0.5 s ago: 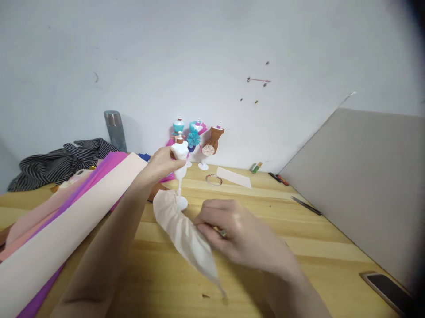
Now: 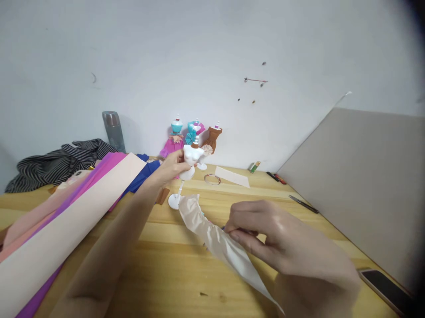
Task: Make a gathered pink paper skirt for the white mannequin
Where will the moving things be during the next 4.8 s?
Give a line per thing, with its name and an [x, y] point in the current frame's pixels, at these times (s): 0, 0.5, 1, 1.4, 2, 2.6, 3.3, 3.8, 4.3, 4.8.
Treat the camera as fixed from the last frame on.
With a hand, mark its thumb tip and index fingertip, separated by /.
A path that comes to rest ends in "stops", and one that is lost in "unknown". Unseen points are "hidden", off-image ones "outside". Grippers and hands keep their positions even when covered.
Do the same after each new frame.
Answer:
pale pink gathered paper: [218, 242] [227, 233] [219, 241] [201, 264] [170, 252] [166, 253] stops
white mannequin: [189, 168] [184, 171] [179, 170] stops
white tape roll: hidden hidden [250, 220] [226, 238] [203, 255] stops
left hand: [193, 167]/[197, 158] [187, 171]/[191, 158] [171, 170]/[172, 166] [178, 248]/[179, 228] [158, 277]/[156, 290] [161, 293]/[151, 307] [161, 296]/[153, 308] [161, 295]/[152, 307] [162, 296]/[152, 308] [161, 292]/[152, 305]
right hand: [230, 228]/[233, 245] [236, 214]/[235, 229] [236, 222]/[236, 234] [219, 249]/[221, 264] [200, 288]/[192, 276] [206, 286]/[190, 268] [178, 273]/[172, 279] [184, 269]/[184, 280] [181, 272]/[177, 279] [209, 246]/[213, 259]

